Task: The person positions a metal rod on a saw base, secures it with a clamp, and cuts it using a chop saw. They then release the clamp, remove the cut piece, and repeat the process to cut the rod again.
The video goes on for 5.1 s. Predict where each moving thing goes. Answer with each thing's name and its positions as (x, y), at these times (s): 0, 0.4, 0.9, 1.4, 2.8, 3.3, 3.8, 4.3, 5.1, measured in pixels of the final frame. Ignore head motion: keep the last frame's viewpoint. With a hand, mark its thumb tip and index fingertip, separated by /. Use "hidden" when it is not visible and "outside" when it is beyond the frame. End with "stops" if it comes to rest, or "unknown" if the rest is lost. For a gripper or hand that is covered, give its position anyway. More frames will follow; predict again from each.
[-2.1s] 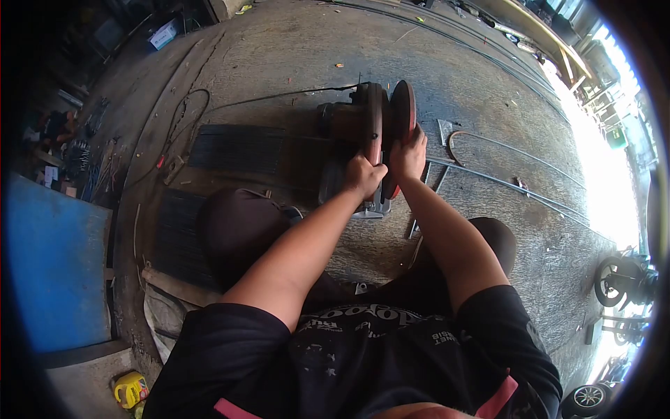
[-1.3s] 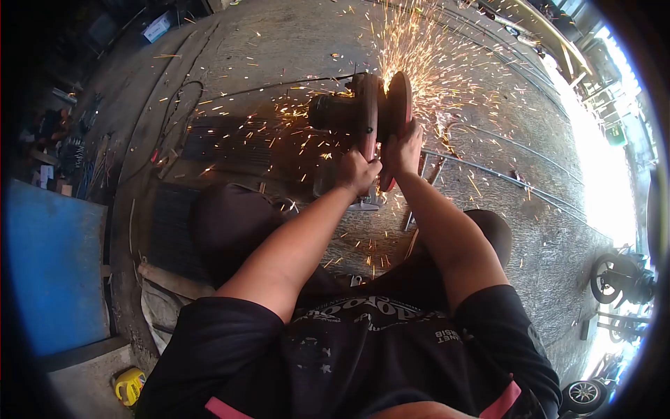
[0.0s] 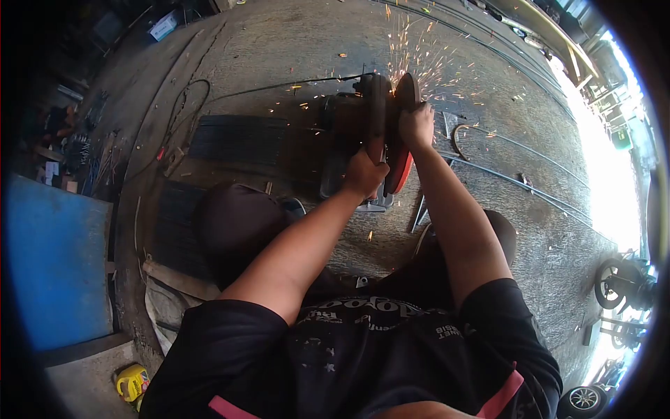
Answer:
red chop saw head: (379, 117) (378, 118) (380, 119) (384, 119) (380, 119) (377, 122) (379, 118) (390, 87) (389, 61)
left hand: (381, 163)/(376, 155) (383, 167)/(375, 153) (384, 168)/(377, 157) (380, 166)/(373, 156) (383, 169)/(376, 156) (380, 182)/(375, 168) (385, 170)/(376, 160) (404, 57)/(397, 67) (362, 31)/(363, 38)
right hand: (406, 109)/(421, 107) (405, 111)/(420, 108) (406, 112)/(420, 108) (403, 113)/(417, 110) (407, 116)/(418, 111) (404, 126)/(415, 121) (407, 119)/(421, 113) (423, 95)/(435, 83) (429, 67)/(437, 57)

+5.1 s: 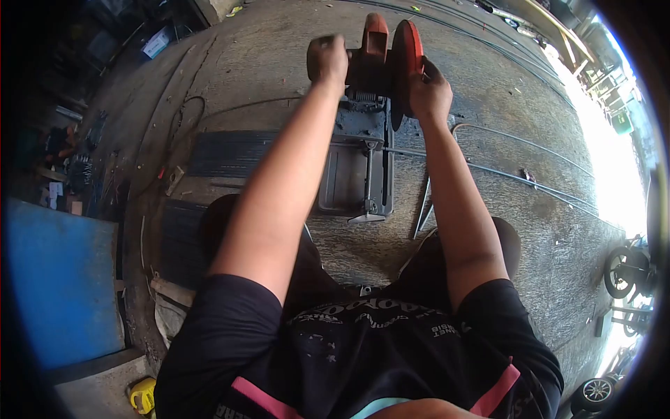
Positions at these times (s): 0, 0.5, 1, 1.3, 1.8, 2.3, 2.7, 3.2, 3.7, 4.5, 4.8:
left hand: (342, 40)/(345, 48) (347, 198)/(342, 199) (348, 224)/(347, 221) (346, 225)/(346, 222) (355, 204)/(347, 216) (345, 202)/(336, 208) (353, 213)/(341, 205) (367, 206)/(348, 206) (351, 205)/(336, 205) (364, 213)/(346, 206) (354, 205)/(335, 198)
right hand: (415, 72)/(424, 60) (363, 215)/(367, 210) (369, 224)/(372, 222) (362, 221)/(376, 228) (394, 224)/(395, 225) (387, 214)/(379, 211) (384, 221)/(380, 222) (392, 218)/(390, 217) (388, 226)/(386, 228) (392, 221)/(391, 227) (393, 224)/(391, 226)

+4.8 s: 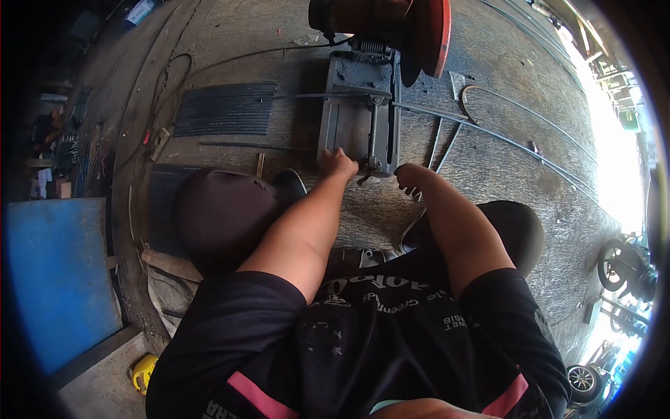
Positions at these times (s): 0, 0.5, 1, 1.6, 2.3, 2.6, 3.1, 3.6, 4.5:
bunch of short metal rods: (335, 95) (335, 95) (335, 95) (335, 95) (335, 95) (335, 95) (335, 95) (330, 95) (284, 45)
left hand: (356, 162)/(336, 154) (345, 162)/(330, 154) (342, 159)/(332, 154) (381, 179)/(351, 161) (336, 158)/(326, 149) (341, 158)/(330, 148) (313, 122)/(315, 126) (305, 97)/(311, 98) (284, 39)/(295, 39)
right hand: (398, 184)/(395, 187) (398, 185)/(396, 187) (386, 193)/(374, 190) (397, 186)/(397, 186) (393, 188)/(390, 190) (395, 175)/(395, 178) (324, 130)/(322, 126) (333, 93)/(329, 105) (301, 68)/(308, 55)

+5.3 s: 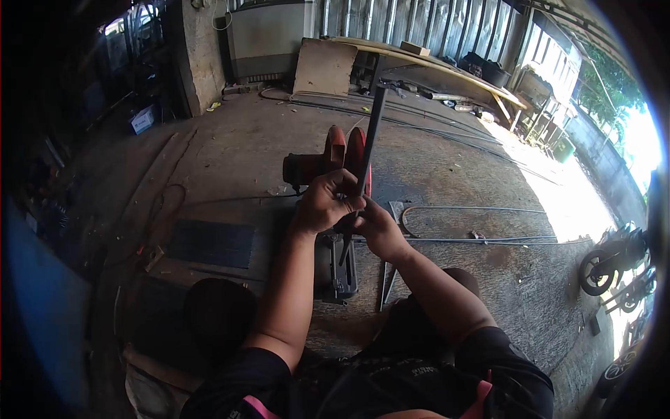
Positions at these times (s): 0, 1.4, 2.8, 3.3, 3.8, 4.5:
red chop saw head: (333, 166) (333, 166) (341, 162) (328, 165) (326, 184) (327, 184)
bunch of short metal rods: (362, 180) (316, 196) (414, 220) (373, 255) (373, 261) (370, 263)
left hand: (363, 199)/(360, 192) (304, 161)/(310, 168) (374, 123)/(366, 121) (352, 130)/(352, 140) (347, 164)/(342, 165) (348, 166)/(343, 162)
right hand: (352, 221)/(352, 192) (324, 192)/(318, 205) (424, 193)/(414, 200) (375, 237)/(368, 244) (370, 253)/(366, 262) (363, 254)/(359, 263)

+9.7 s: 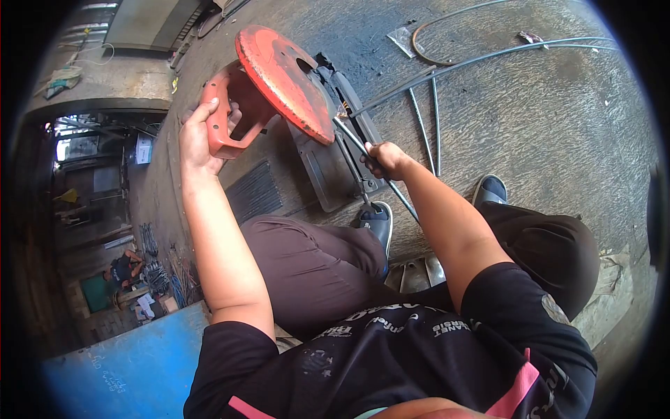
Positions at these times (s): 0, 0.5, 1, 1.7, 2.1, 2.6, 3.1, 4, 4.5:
bunch of short metal rods: (378, 164) (396, 110) (414, 52) (405, 75) (407, 98) (394, 153) (391, 166) (393, 159) (390, 157)
right hand: (365, 143)/(364, 160) (374, 98)/(378, 110) (382, 70)/(385, 71) (366, 92)/(371, 92) (375, 105)/(378, 102) (367, 143)/(369, 140) (365, 153)/(369, 150) (364, 150)/(373, 140) (363, 149)/(372, 140)

